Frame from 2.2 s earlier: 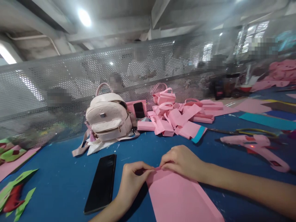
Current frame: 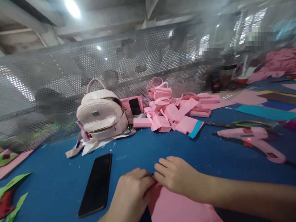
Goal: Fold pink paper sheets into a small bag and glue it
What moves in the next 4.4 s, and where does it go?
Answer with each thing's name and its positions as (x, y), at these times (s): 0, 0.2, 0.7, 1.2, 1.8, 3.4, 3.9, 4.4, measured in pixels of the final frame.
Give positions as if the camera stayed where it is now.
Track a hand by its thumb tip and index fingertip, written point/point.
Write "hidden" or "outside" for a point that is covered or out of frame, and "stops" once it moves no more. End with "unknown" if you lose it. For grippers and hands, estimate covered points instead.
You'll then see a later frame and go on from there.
creased pink paper sheet: (178, 207) (175, 202) (174, 198) (173, 199) (175, 200) (158, 186) (149, 178) (153, 181)
left hand: (153, 185)/(156, 187) (153, 177)/(158, 178) (152, 176)/(157, 175) (154, 176)/(158, 175) (153, 185)/(158, 182) unknown
right hand: (161, 173)/(163, 180) (156, 177)/(158, 175) (157, 169)/(156, 174) (156, 170)/(155, 174) (162, 171)/(161, 177) (164, 158)/(167, 163) (168, 153)/(158, 143) (194, 175)/(174, 180)

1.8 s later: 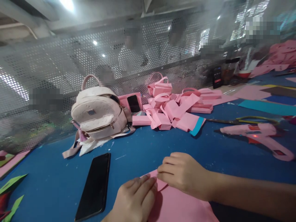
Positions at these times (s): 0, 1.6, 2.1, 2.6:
creased pink paper sheet: (178, 205) (159, 189) (149, 180) (153, 185)
right hand: (163, 173)/(162, 178) (165, 158)/(168, 163) (169, 152)/(158, 143) (198, 177)/(177, 182)

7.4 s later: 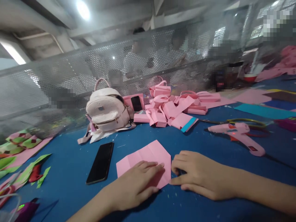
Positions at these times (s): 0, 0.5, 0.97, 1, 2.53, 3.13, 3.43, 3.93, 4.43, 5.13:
creased pink paper sheet: (144, 160) (148, 164) (155, 156) (155, 156) (157, 156) (156, 154) (156, 155) (158, 154) (157, 160) (159, 160)
left hand: (159, 192)/(167, 167) (136, 190)/(144, 186) (148, 170)/(151, 162) (147, 169)/(150, 163) (149, 168)/(145, 176) (148, 164)/(148, 170) (151, 167)/(158, 164) (153, 176)/(160, 169) (137, 185)/(144, 175) (133, 183)/(145, 174)

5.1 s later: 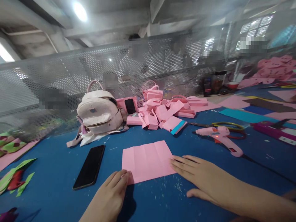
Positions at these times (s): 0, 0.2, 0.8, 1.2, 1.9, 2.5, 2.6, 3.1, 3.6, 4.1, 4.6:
creased pink paper sheet: (147, 162) (149, 162) (148, 159) (147, 156) (167, 171) (153, 165) (153, 164) (158, 173) (160, 172) (151, 150) (151, 166)
left hand: (120, 185)/(133, 176) (120, 188)/(133, 177) (133, 174)/(135, 179) (122, 169)/(128, 169) (125, 170)/(132, 173) (123, 159)/(130, 146) (126, 164)/(133, 147) (160, 216)/(159, 164) outside/(156, 149) (140, 173)/(153, 158) (112, 148)/(121, 143)
right hand: (186, 195)/(171, 169) (189, 190)/(175, 167) (173, 170)/(174, 173) (176, 151)/(173, 155) (175, 164)/(168, 151) (165, 176)/(154, 144) (163, 170)/(155, 138) (158, 172)/(149, 144) (155, 148)/(148, 147) (159, 149)/(161, 154) (162, 157)/(155, 146)

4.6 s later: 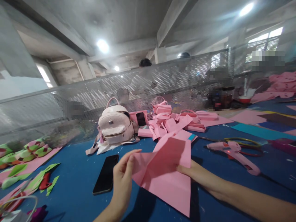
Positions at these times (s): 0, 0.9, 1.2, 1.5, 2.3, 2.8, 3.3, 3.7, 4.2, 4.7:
creased pink paper sheet: (164, 173) (167, 168) (168, 169) (165, 173) (157, 180) (155, 169) (155, 167) (154, 169) (154, 170) (154, 172)
left hand: (133, 154)/(139, 151) (144, 155)/(143, 157) (144, 162)/(143, 168) (140, 163)/(137, 168) (137, 167)/(126, 165) (132, 145)/(125, 133) (136, 158)/(134, 161) (136, 159)/(132, 163) (137, 160)/(136, 161) (137, 161)/(137, 159)
right hand: (173, 165)/(167, 156) (192, 158)/(189, 161) (196, 158)/(193, 159) (196, 161)/(195, 164) (170, 155)/(164, 146) (167, 150)/(173, 151) (169, 148)/(173, 151) (167, 151)/(172, 154) (167, 152)/(170, 154) (166, 154)/(170, 156)

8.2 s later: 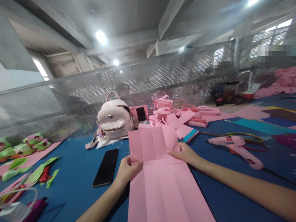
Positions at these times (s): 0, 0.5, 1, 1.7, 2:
left hand: (144, 161)/(142, 160) (145, 165)/(141, 166) (142, 165)/(137, 172) (138, 158)/(137, 161) (139, 156)/(137, 160)
right hand: (166, 152)/(180, 154) (165, 154)/(175, 156) (165, 156)/(170, 155) (167, 148)/(166, 154) (171, 128)/(166, 121)

